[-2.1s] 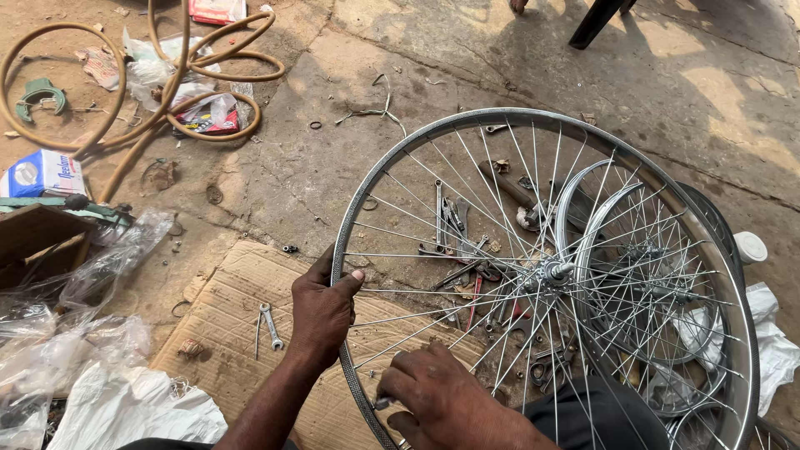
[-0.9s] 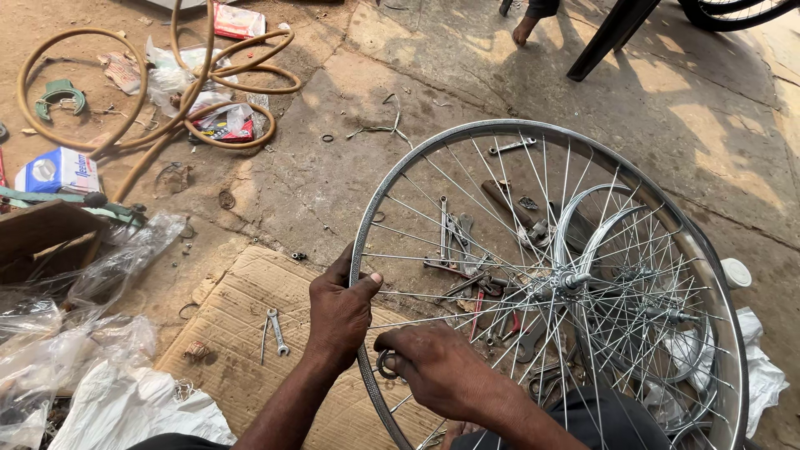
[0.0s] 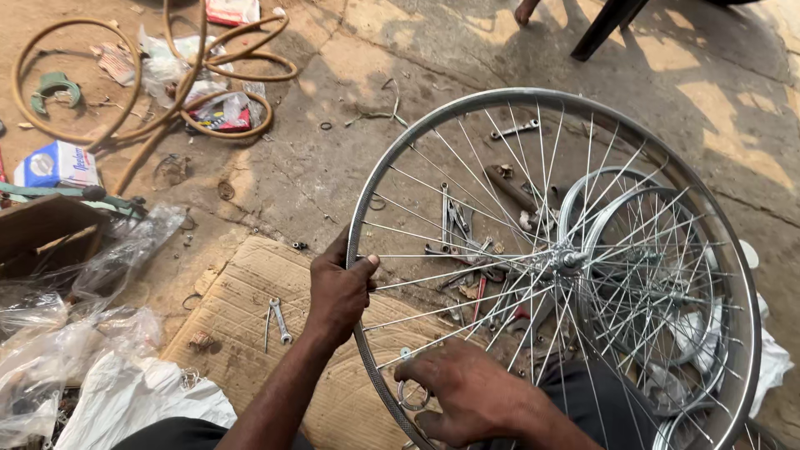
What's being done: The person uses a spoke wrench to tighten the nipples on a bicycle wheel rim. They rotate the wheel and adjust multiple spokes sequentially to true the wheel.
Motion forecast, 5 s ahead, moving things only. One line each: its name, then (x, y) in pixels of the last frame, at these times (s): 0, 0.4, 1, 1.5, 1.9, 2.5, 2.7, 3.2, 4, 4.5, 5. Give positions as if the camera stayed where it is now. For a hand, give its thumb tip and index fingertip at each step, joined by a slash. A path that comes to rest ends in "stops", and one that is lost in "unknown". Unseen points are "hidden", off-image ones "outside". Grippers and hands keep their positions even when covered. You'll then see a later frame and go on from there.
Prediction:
silver spoked bicycle wheel: (556, 266) (561, 265) (569, 268) (567, 268) (570, 269) (570, 269) (573, 269) (564, 266) (567, 266) (560, 268) (558, 264)
round metal spoke wrench: (414, 394) (413, 392) (413, 394) (412, 395) (412, 402) (418, 395) (419, 397) (417, 397) (423, 386) (417, 362) (414, 367)
right hand: (427, 417)/(404, 380) (418, 416)/(403, 386) (419, 419)/(418, 403) (426, 420)/(416, 397) (419, 392)/(408, 375) (421, 416)/(434, 410) (422, 406)/(407, 380) (419, 409)/(396, 385) (422, 377)/(412, 366) (428, 363)/(421, 354) (426, 360)/(416, 347)

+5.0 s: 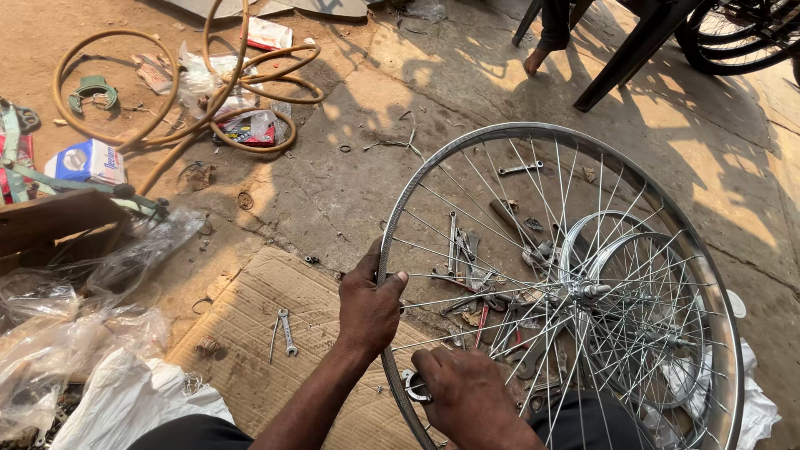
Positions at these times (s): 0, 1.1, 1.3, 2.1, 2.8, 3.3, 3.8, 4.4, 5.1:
silver spoked bicycle wheel: (566, 295) (566, 303) (562, 305) (558, 309) (557, 303) (555, 298) (561, 300) (559, 300) (566, 305)
round metal spoke wrench: (419, 387) (445, 392) (424, 404) (422, 400) (471, 426) (452, 430) (449, 430) (438, 439) (431, 444)
right hand: (431, 382)/(422, 367) (447, 409)/(448, 391) (427, 418)/(428, 398) (419, 414)/(423, 397) (470, 445)/(471, 419) (443, 448)/(457, 428) (459, 441)/(454, 426) (441, 429)/(434, 414) (436, 422)/(433, 414)

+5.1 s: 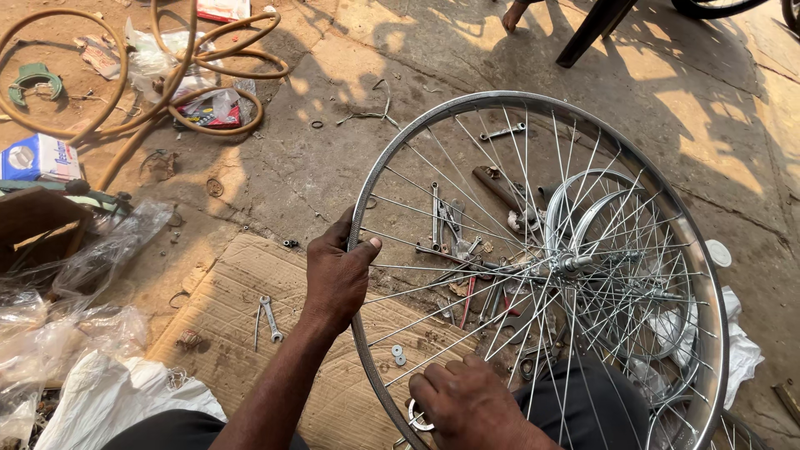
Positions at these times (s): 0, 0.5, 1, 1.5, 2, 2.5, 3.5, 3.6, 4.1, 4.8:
silver spoked bicycle wheel: (548, 269) (543, 268) (543, 269) (546, 269) (549, 275) (549, 277) (543, 281) (537, 289) (535, 268) (538, 267)
round metal spoke wrench: (421, 416) (426, 398) (392, 384) (398, 379) (391, 390) (391, 389) (387, 359) (385, 393) (406, 387) (403, 393)
right hand: (425, 394)/(422, 387) (434, 414)/(435, 398) (402, 393)/(398, 379) (401, 397)/(401, 374) (402, 388)/(402, 367) (400, 397)/(376, 363) (389, 384)/(379, 376) (386, 408)/(384, 396) (412, 413)/(413, 400) (410, 406)/(402, 386)

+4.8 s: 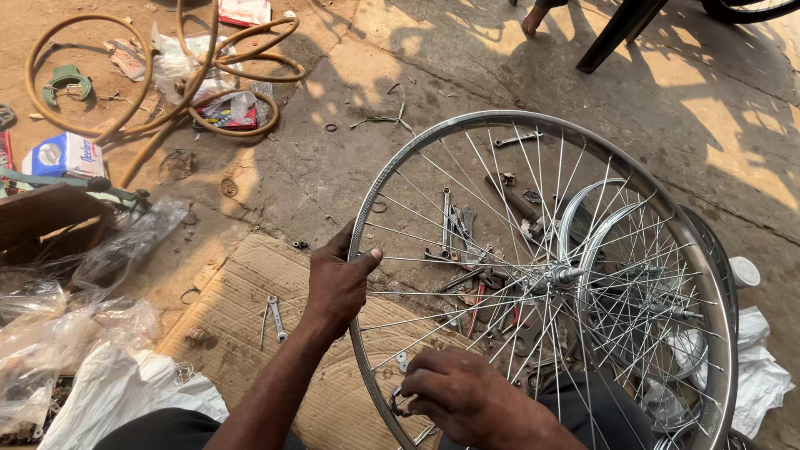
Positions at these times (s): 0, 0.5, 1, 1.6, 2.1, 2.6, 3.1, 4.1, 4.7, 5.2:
silver spoked bicycle wheel: (546, 279) (547, 278) (550, 279) (548, 282) (545, 281) (548, 282) (544, 285) (550, 283) (552, 282) (561, 291)
round metal spoke wrench: (401, 401) (401, 403) (397, 405) (404, 354) (388, 363) (386, 360) (385, 362) (411, 355) (395, 363) (412, 403)
right hand: (408, 415)/(401, 394) (406, 398)/(393, 376) (416, 396)/(401, 384) (414, 359)/(410, 348) (385, 373)/(388, 345) (391, 383)/(394, 365) (395, 399)/(385, 355) (420, 370)/(417, 352) (401, 360)/(393, 347) (409, 419)/(413, 408)

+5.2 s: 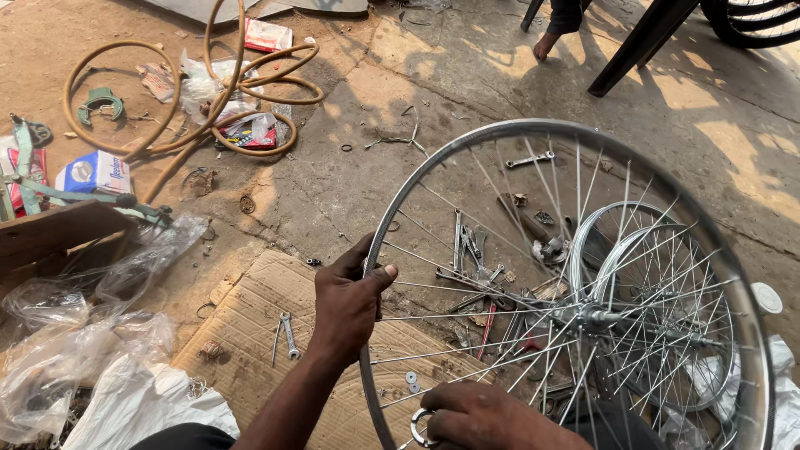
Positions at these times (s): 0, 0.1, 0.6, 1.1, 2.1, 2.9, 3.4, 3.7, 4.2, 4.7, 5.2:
silver spoked bicycle wheel: (575, 318) (604, 303) (557, 293) (563, 297) (562, 298) (560, 295) (554, 295) (548, 297) (544, 290) (538, 284) (543, 283)
round metal spoke wrench: (424, 427) (439, 424) (430, 372) (404, 399) (413, 393) (427, 392) (412, 410) (410, 409) (409, 403) (425, 377) (429, 421)
left hand: (398, 269)/(381, 231) (399, 273)/(382, 233) (386, 278)/(372, 237) (387, 278)/(373, 239) (392, 278)/(376, 240) (399, 273)/(383, 236) (386, 276)/(362, 237) (382, 286)/(361, 245) (381, 279)/(363, 247) (379, 275)/(358, 240) (375, 272)/(358, 232)
right hand: (420, 444)/(424, 432) (454, 449)/(465, 439) (435, 395)/(435, 377) (402, 411)/(398, 390) (412, 414)/(419, 402) (442, 427)/(427, 382) (418, 441)/(415, 422) (416, 432)/(408, 403) (418, 429)/(413, 403) (427, 406)/(437, 386) (433, 427)/(423, 413)

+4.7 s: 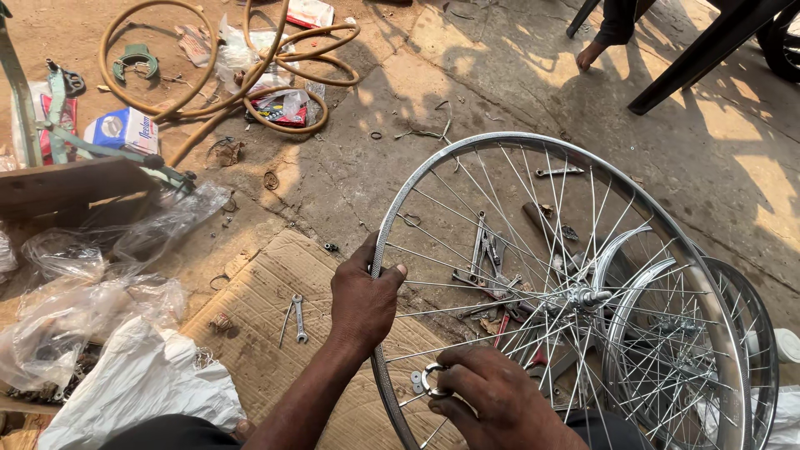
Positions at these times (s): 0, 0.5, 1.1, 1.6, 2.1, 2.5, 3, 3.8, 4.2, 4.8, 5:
silver spoked bicycle wheel: (565, 301) (570, 301) (572, 302) (570, 301) (571, 302) (565, 301) (559, 305) (587, 330) (579, 323) (575, 328) (571, 328)
round metal spoke wrench: (436, 380) (436, 425) (429, 428) (424, 430) (441, 393) (411, 391) (405, 402) (417, 419) (401, 424) (392, 425) (381, 427)
left hand: (400, 269)/(382, 231) (397, 266)/(383, 223) (393, 267)/(376, 227) (390, 266)/(378, 227) (393, 266)/(377, 225) (388, 267)/(375, 224) (395, 250)/(371, 215) (403, 261)/(394, 224) (394, 259)/(384, 229) (391, 261)/(378, 233) (387, 261)/(369, 233)
right hand: (435, 410)/(448, 391) (440, 432)/(430, 416) (411, 422)/(414, 394) (419, 430)/(413, 405) (446, 405)/(443, 383) (413, 413)/(415, 401) (403, 417)/(418, 404) (418, 422)/(413, 410) (398, 431)/(406, 414) (397, 443)/(402, 415) (397, 423)/(395, 414)

